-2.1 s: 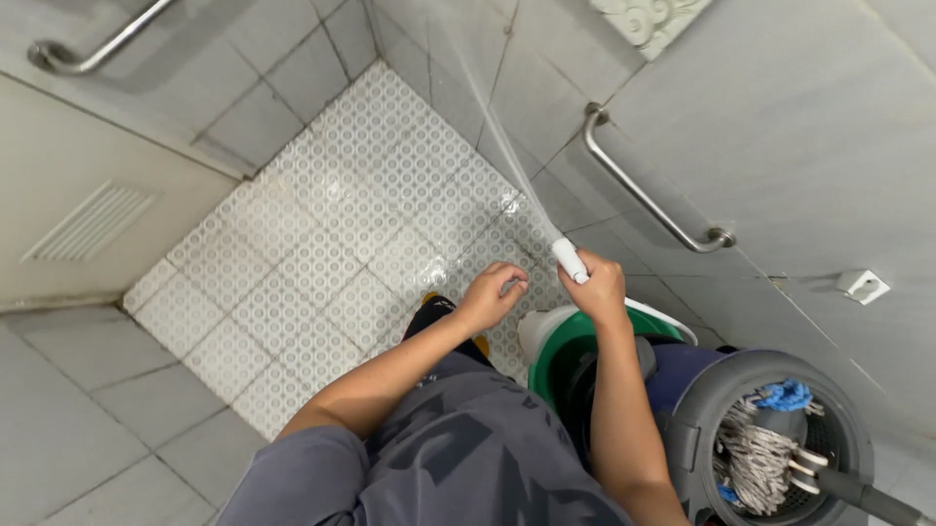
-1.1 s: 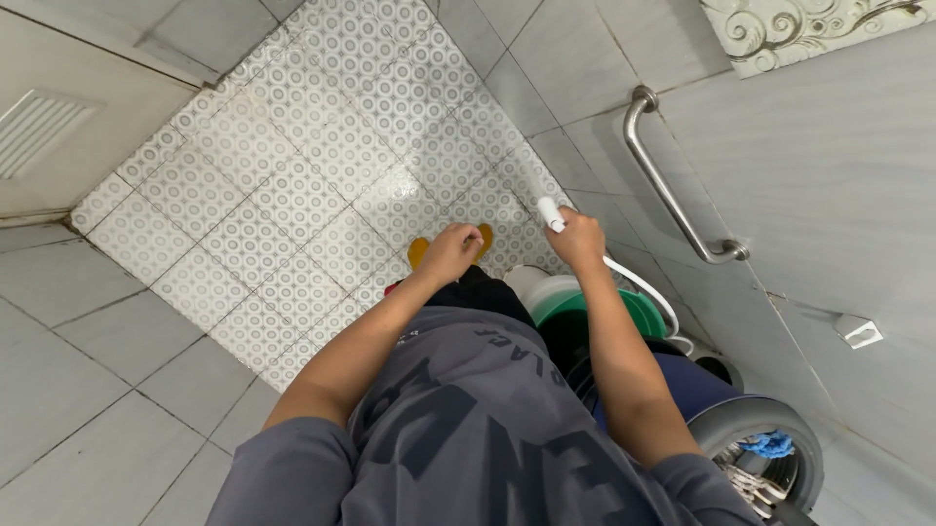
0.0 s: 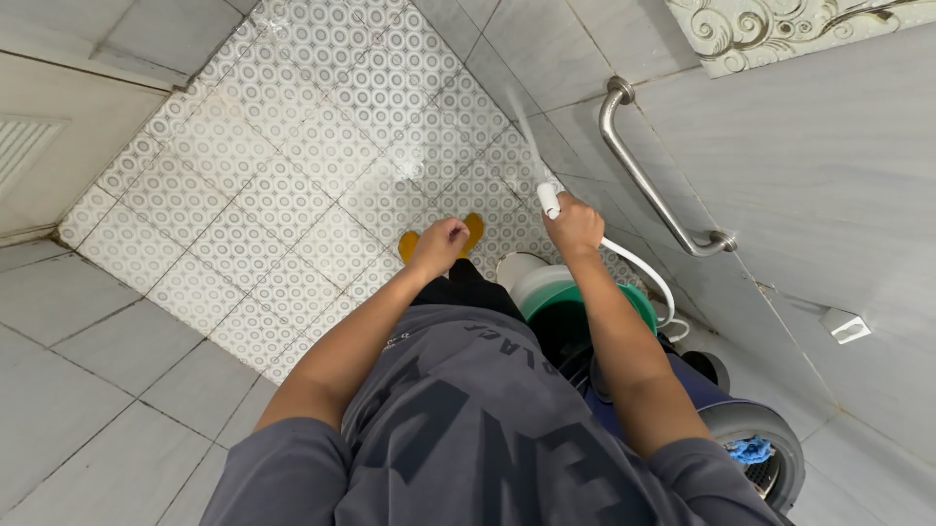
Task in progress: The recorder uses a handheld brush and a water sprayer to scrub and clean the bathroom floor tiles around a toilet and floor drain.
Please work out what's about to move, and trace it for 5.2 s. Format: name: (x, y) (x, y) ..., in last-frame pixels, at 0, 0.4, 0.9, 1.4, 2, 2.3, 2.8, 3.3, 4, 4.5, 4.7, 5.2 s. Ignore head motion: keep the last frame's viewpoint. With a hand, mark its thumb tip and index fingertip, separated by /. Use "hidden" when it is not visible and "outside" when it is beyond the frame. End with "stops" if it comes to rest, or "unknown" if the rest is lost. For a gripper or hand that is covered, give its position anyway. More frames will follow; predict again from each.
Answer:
white handheld bidet sprayer with hose: (548, 202) (554, 207) (550, 200) (562, 198) (563, 188) (555, 185) (547, 182) (557, 192) (566, 198) (545, 206) (547, 207) (556, 191)
left hand: (467, 233)/(466, 232) (481, 231)/(481, 230) (480, 233)/(479, 232) (474, 230)/(472, 230) (478, 229)/(475, 225) (471, 228)/(468, 227) (463, 232)/(462, 229) (473, 238)/(473, 236) (476, 247)/(475, 246) (457, 254)/(455, 252) (445, 256)/(444, 254) (432, 261)/(431, 261)
right hand: (548, 210)/(558, 209) (555, 216)/(562, 211) (547, 210)/(556, 204) (552, 202)/(563, 203) (554, 190)/(564, 192) (544, 187)/(553, 188) (537, 190)/(549, 190) (559, 204)/(567, 198) (565, 212)/(570, 206) (539, 214)/(545, 207) (543, 211)/(551, 206) (560, 203)/(570, 195)

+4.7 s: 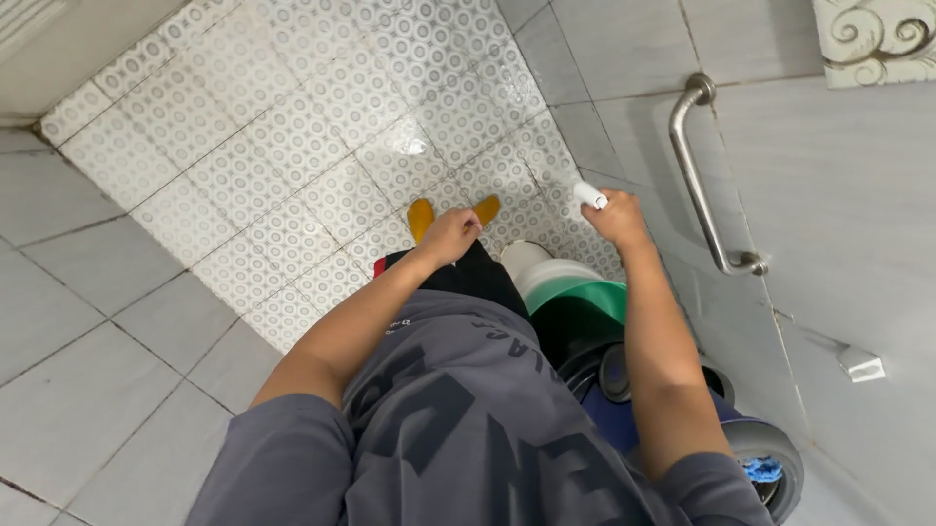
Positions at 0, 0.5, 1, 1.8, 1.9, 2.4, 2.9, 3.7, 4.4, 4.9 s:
white handheld bidet sprayer with hose: (591, 196) (600, 182) (624, 160) (621, 145) (611, 148) (599, 142) (560, 175) (589, 187) (578, 164) (583, 142)
left hand: (478, 226)/(476, 225) (463, 230)/(461, 229) (483, 213)/(478, 209) (476, 218)/(473, 214) (474, 220)/(470, 216) (462, 228)/(458, 226) (481, 234)/(477, 233) (477, 242)/(473, 241) (454, 242)/(450, 240) (431, 237)/(429, 238)
right hand: (587, 200)/(594, 196) (603, 195)/(612, 189) (609, 159)/(616, 166) (601, 153)/(608, 158) (596, 153)/(605, 159) (585, 151)/(594, 151) (556, 190)/(564, 182) (592, 202)/(605, 196) (567, 176)/(575, 172) (566, 155)/(574, 160)

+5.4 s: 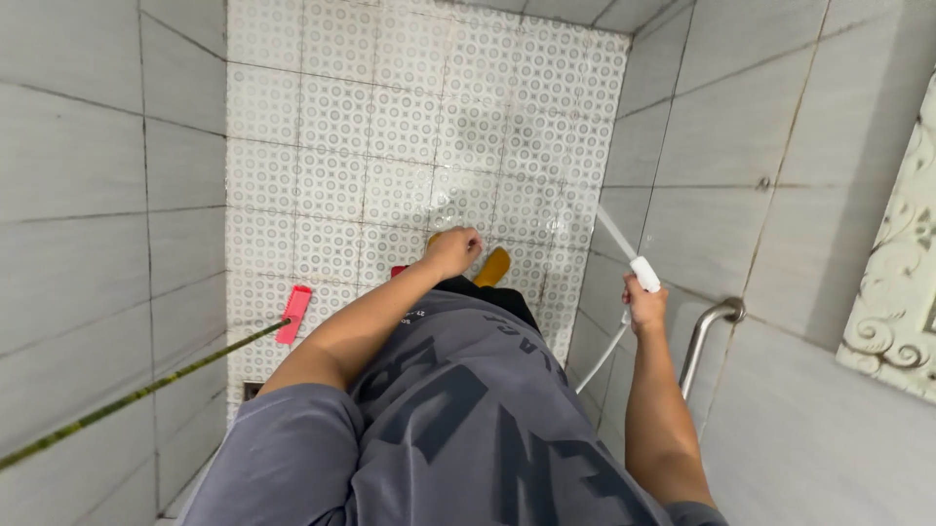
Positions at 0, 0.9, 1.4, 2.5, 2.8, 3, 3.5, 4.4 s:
white handheld bidet sprayer with hose: (645, 276) (661, 250) (647, 244) (632, 245) (620, 247) (620, 249) (632, 249) (628, 234)
left hand: (481, 247)/(477, 244) (505, 247)/(502, 246) (510, 249)/(507, 249) (529, 264)/(527, 261) (524, 264)/(524, 261) (525, 267)/(523, 264) (529, 261)/(525, 259) (516, 264)/(514, 262)
right hand: (626, 274)/(625, 277) (642, 252)/(642, 253) (629, 248)/(631, 248) (615, 250)/(616, 251) (603, 254)/(602, 254) (604, 255)/(604, 256) (619, 258)/(622, 260) (610, 240)/(615, 241)

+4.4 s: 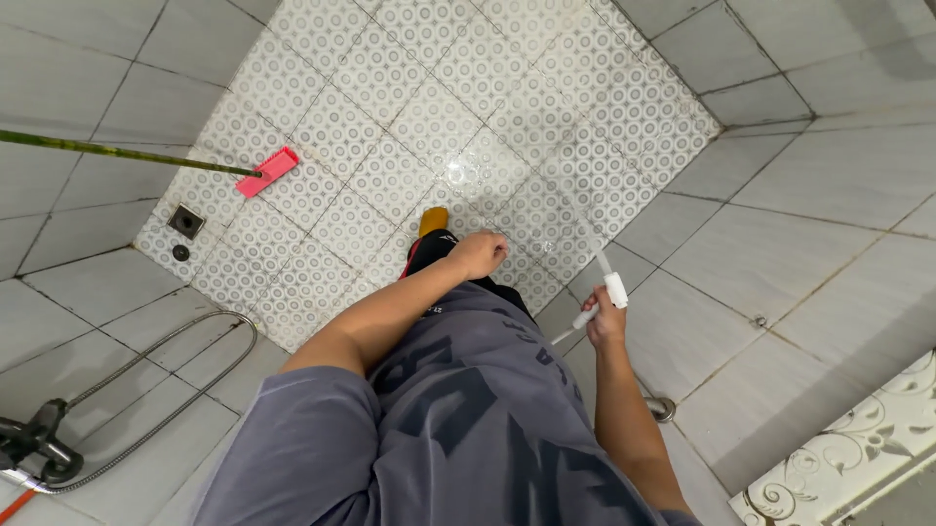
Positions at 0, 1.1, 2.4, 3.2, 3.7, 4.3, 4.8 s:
white handheld bidet sprayer with hose: (614, 291) (572, 270) (561, 271) (555, 279) (546, 286) (575, 309) (537, 307)
left hand: (504, 253)/(503, 251) (483, 253)/(482, 252) (487, 253)/(484, 250) (506, 241)/(505, 236) (494, 181)/(495, 180) (506, 223)/(505, 221) (536, 229)/(537, 226)
right hand: (596, 285)/(599, 289) (554, 274)/(556, 273) (543, 274)/(544, 279) (547, 276)/(547, 284) (544, 280)/(541, 288) (577, 300)/(576, 305) (543, 303)/(533, 306)

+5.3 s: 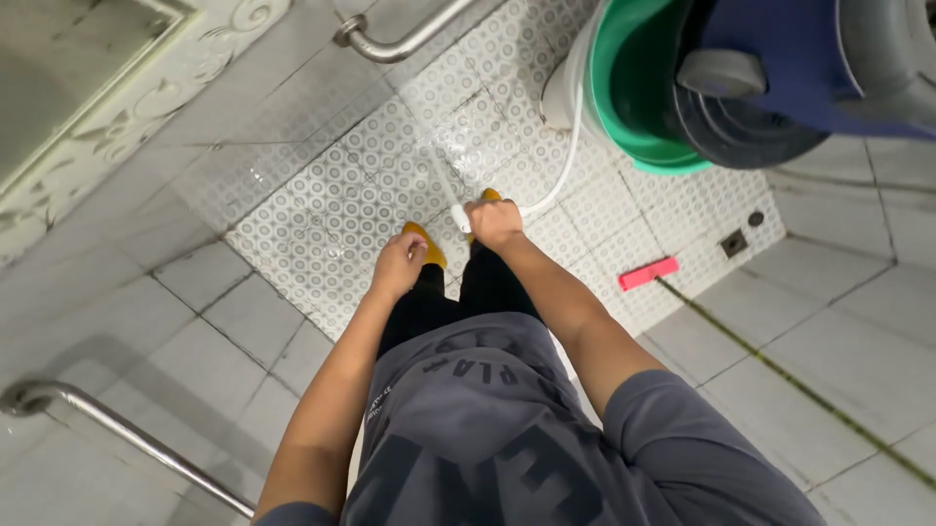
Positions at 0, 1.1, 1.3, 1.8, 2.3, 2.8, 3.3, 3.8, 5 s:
white handheld bidet sprayer with hose: (462, 219) (509, 127) (480, 149) (492, 133) (537, 87) (539, 96) (525, 83) (487, 149) (456, 241)
left hand: (424, 246)/(422, 241) (467, 183)/(463, 180) (467, 169)/(464, 167) (467, 133)/(467, 130) (484, 102)/(484, 98) (462, 125)/(461, 123) (460, 123)/(460, 120) (446, 139)/(445, 135) (475, 217)/(476, 213)
right hand: (474, 216)/(475, 213) (499, 129)/(506, 135) (481, 152)/(486, 153) (484, 135)/(493, 138) (527, 79)/(525, 89) (526, 81)/(520, 88) (517, 72)/(512, 80) (485, 133)/(478, 136) (466, 229)/(459, 219)

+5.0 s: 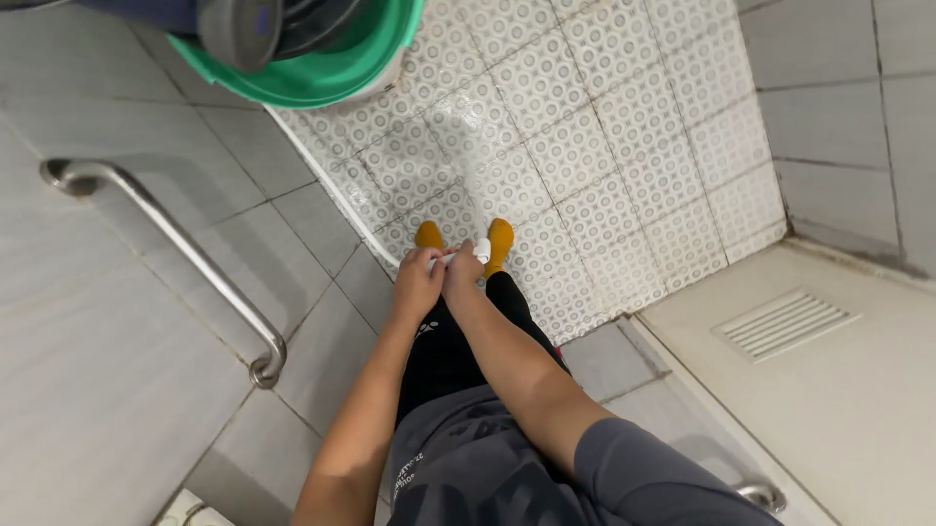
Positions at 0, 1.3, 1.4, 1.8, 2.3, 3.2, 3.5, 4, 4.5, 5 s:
white handheld bidet sprayer with hose: (480, 253) (507, 153) (514, 137) (529, 89) (540, 95) (484, 221) (506, 234) (503, 234) (523, 216) (515, 203)
left hand: (440, 261)/(438, 256) (462, 229)/(459, 223) (472, 217)/(469, 211) (531, 159)/(527, 154) (526, 163)/(522, 159) (453, 225)/(451, 220) (450, 230)/(446, 226) (470, 209)/(471, 205) (494, 200)/(494, 196) (474, 204)/(474, 196)
right hand: (468, 240)/(457, 247) (489, 153)/(487, 155) (497, 138)/(496, 142) (511, 89)/(507, 92) (522, 89)/(520, 94) (471, 212)/(467, 217) (493, 222)/(489, 225) (492, 218)/(489, 221) (514, 199)/(504, 204) (504, 189)/(494, 194)

